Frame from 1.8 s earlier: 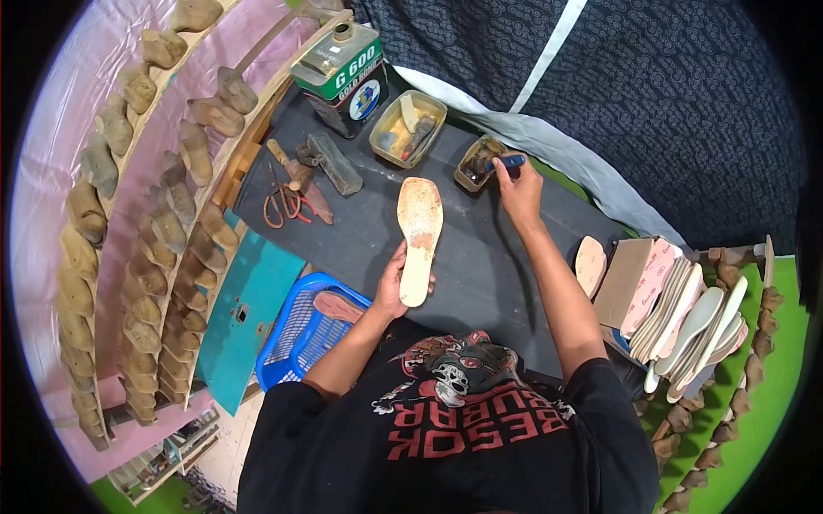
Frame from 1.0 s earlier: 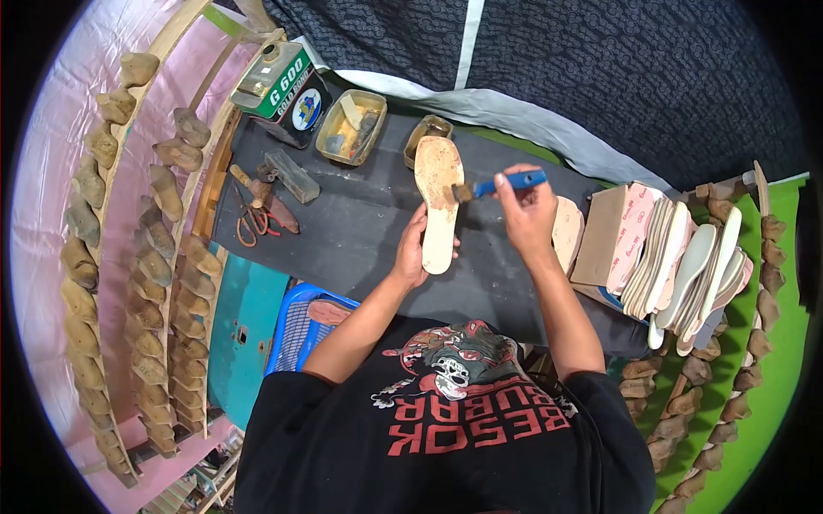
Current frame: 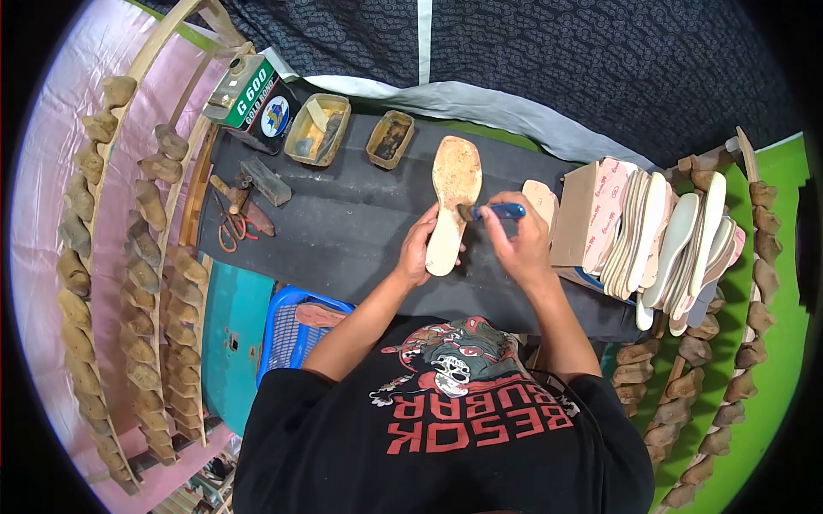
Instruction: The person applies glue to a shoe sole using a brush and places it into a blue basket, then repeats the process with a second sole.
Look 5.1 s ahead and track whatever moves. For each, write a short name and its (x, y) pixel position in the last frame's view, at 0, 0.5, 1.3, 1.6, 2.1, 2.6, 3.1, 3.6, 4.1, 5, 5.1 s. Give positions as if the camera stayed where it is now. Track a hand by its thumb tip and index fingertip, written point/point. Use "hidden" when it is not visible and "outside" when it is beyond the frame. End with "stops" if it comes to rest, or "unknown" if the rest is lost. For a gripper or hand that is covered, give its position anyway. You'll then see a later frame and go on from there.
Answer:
tan speckled shoe sole: (453, 204) (461, 207) (447, 212) (447, 211) (441, 204) (441, 203) (440, 206) (456, 211) (482, 240) stops
blue-handled glue brush: (492, 212) (484, 238) (454, 248) (462, 231) (471, 223) (482, 223) (485, 230) (545, 212) (554, 231) (557, 230) (549, 240)
left hand: (433, 219)/(450, 199) (438, 225)/(457, 201) (423, 231)/(441, 208) (422, 232)/(442, 209) (418, 223)/(437, 199) (418, 222)/(438, 201) (410, 221)/(440, 203) (425, 223)/(455, 206) (458, 254)/(477, 232) stops
right hand: (486, 213)/(496, 203) (474, 239)/(485, 229) (449, 253)/(455, 239) (455, 238)/(464, 224) (463, 230)/(473, 218) (473, 232)/(483, 219) (480, 235)/(490, 220) (537, 215)/(552, 205) (547, 232)/(560, 225) (551, 225)/(562, 222) (544, 231)/(556, 229)

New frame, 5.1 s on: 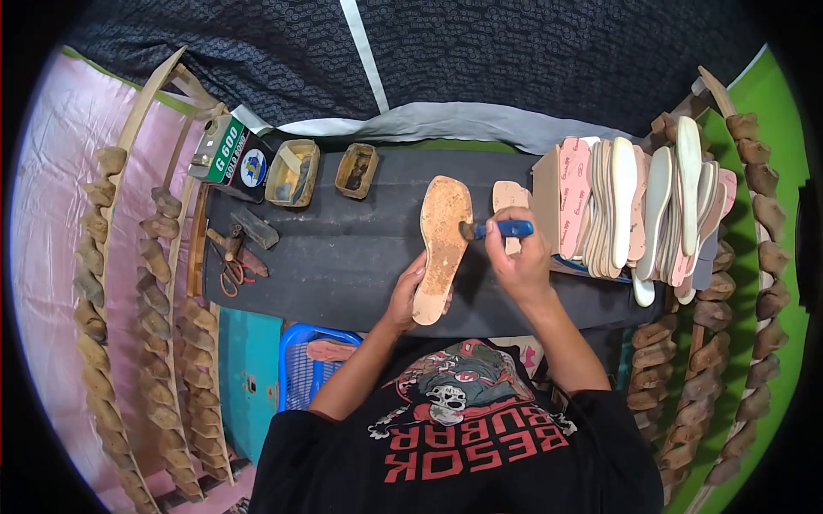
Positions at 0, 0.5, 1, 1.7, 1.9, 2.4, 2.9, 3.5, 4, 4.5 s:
tan speckled shoe sole: (442, 248) (426, 231) (431, 217) (410, 227) (388, 242) (353, 260) (346, 255) (402, 219) (439, 214) (429, 210)
blue-handled glue brush: (498, 230) (460, 229) (429, 256) (421, 226) (392, 186) (351, 165) (358, 157) (417, 227) (448, 239) (445, 249)
left hand: (423, 266)/(443, 245) (402, 246)/(426, 227) (407, 228)/(427, 210) (391, 243)/(409, 223) (371, 259)/(387, 240) (342, 278)/(355, 261) (333, 271)/(348, 255) (382, 231)/(404, 216) (419, 228)/(446, 217) (410, 224)/(435, 211)
right hand: (492, 222)/(502, 217) (456, 224)/(464, 220) (424, 261)/(430, 248) (417, 226)/(424, 215) (393, 186)/(396, 181) (350, 163)/(357, 162) (357, 153)/(362, 154) (422, 214)/(422, 214) (447, 237)/(455, 230) (442, 247)/(449, 237)

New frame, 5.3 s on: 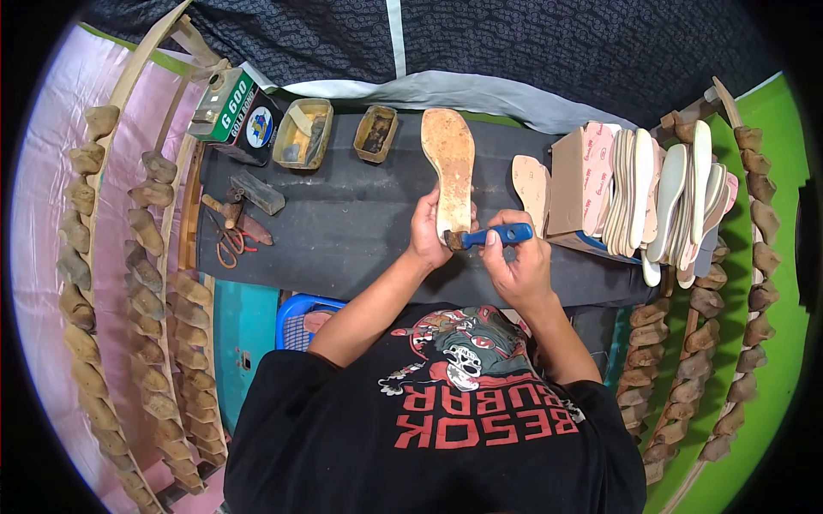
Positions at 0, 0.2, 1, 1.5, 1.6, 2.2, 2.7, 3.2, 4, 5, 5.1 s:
tan speckled shoe sole: (453, 176) (456, 173) (456, 172) (456, 169) (457, 171) (460, 168) (461, 174) (455, 178) (449, 169) (415, 187) (404, 202)
blue-handled glue brush: (489, 236) (507, 225) (516, 225) (513, 202) (508, 203) (517, 196) (511, 213) (510, 224) (479, 226) (504, 233) (506, 224)
left hand: (437, 190)/(465, 185) (440, 188)/(463, 177) (441, 187)/(460, 172) (439, 188)/(460, 169) (441, 188)/(461, 169) (445, 189)/(466, 169) (446, 192)/(467, 173) (439, 194)/(457, 173) (435, 194)/(453, 175) (419, 213)/(410, 190) (410, 227)/(399, 203)
right hand: (488, 235)/(496, 224) (503, 225)/(512, 214) (514, 221)/(521, 213) (512, 199)/(518, 190) (509, 200)/(514, 192) (515, 196)/(524, 186) (508, 216)/(517, 202) (509, 221)/(518, 211) (478, 223)/(486, 215) (500, 234)/(503, 222) (504, 220)/(504, 211)

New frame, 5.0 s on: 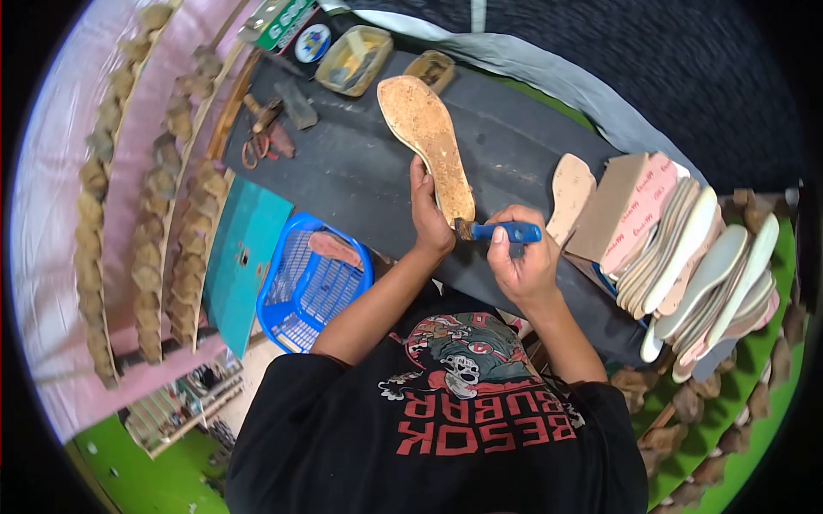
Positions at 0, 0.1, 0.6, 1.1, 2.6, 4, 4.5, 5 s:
tan speckled shoe sole: (433, 145) (415, 157) (367, 203) (291, 256) (310, 275) hidden hidden hidden
blue-handled glue brush: (499, 231) (504, 221) (428, 225) (333, 262) (362, 270) (454, 222) (503, 202) (555, 237)
left hand: (427, 174)/(430, 147) (410, 185)/(412, 157) (354, 229)/(366, 202) (295, 274)/(287, 257) (318, 282)/(323, 277) (395, 212)/(406, 194) (455, 215)/(465, 208) (545, 221)/(549, 210)
right hand: (494, 230)/(503, 219) (502, 217)/(507, 207) (391, 242)/(385, 212) (318, 276)/(302, 254) (334, 255)/(334, 258) (465, 219)/(455, 218) (502, 207)/(508, 198) (542, 257)/(553, 232)

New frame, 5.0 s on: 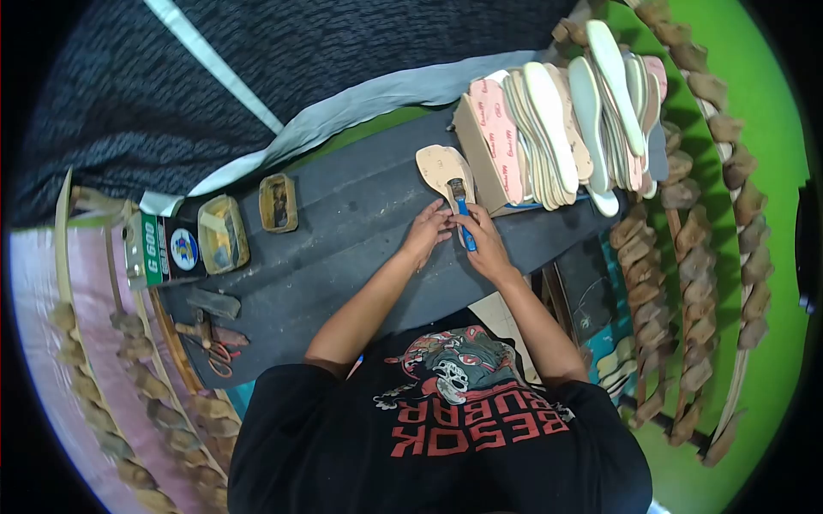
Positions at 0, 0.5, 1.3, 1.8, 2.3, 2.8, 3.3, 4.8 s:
blue-handled glue brush: (463, 216) (438, 220) (286, 227) (284, 220) (284, 220) (284, 220) (284, 220) (292, 219)
beige printed shoe sole: (450, 184) (450, 184) (450, 184) (450, 184) (449, 186) (388, 200) (351, 250) (325, 268)
left hand: (445, 213)/(442, 202) (423, 204)/(431, 197) (297, 248)/(309, 235) (355, 224)/(367, 214) (452, 199)/(456, 192) (377, 209)/(380, 194) (339, 258)/(347, 242) (307, 276)/(322, 260)
right hand: (469, 238)/(456, 217) (439, 234)/(431, 217) (280, 241)/(275, 223) (357, 216)/(355, 196) (454, 228)/(455, 193) (396, 240)/(395, 212) (310, 248)/(291, 216) (284, 230)/(281, 218)

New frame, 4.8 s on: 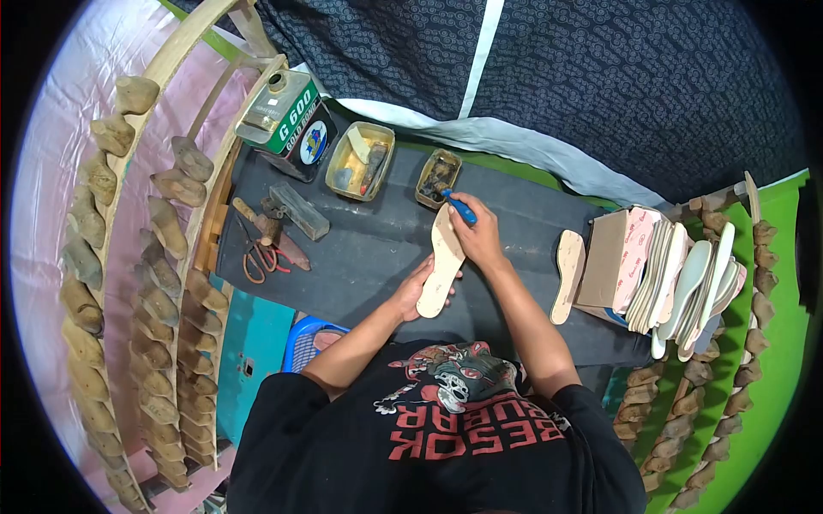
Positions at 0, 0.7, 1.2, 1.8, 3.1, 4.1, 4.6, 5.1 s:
blue-handled glue brush: (455, 204) (456, 211) (459, 205) (509, 211) (508, 243) (509, 253) (522, 237) (538, 231)
beige printed shoe sole: (444, 261) (446, 263) (448, 263) (460, 262) (475, 271) (491, 278) (494, 287) (502, 284)
left hand: (435, 259)/(450, 254) (437, 261)/(452, 254) (438, 260)/(455, 254) (449, 262)/(460, 251) (465, 274)/(472, 260) (480, 279)/(488, 263) (482, 289)/(489, 272) (486, 290)/(491, 273)
right hand: (454, 210)/(456, 197) (454, 218)/(453, 205) (455, 210)/(457, 198) (507, 206)/(508, 208) (504, 245)/(513, 242) (505, 254)/(510, 250) (519, 241)/(525, 237) (535, 235)/(539, 229)

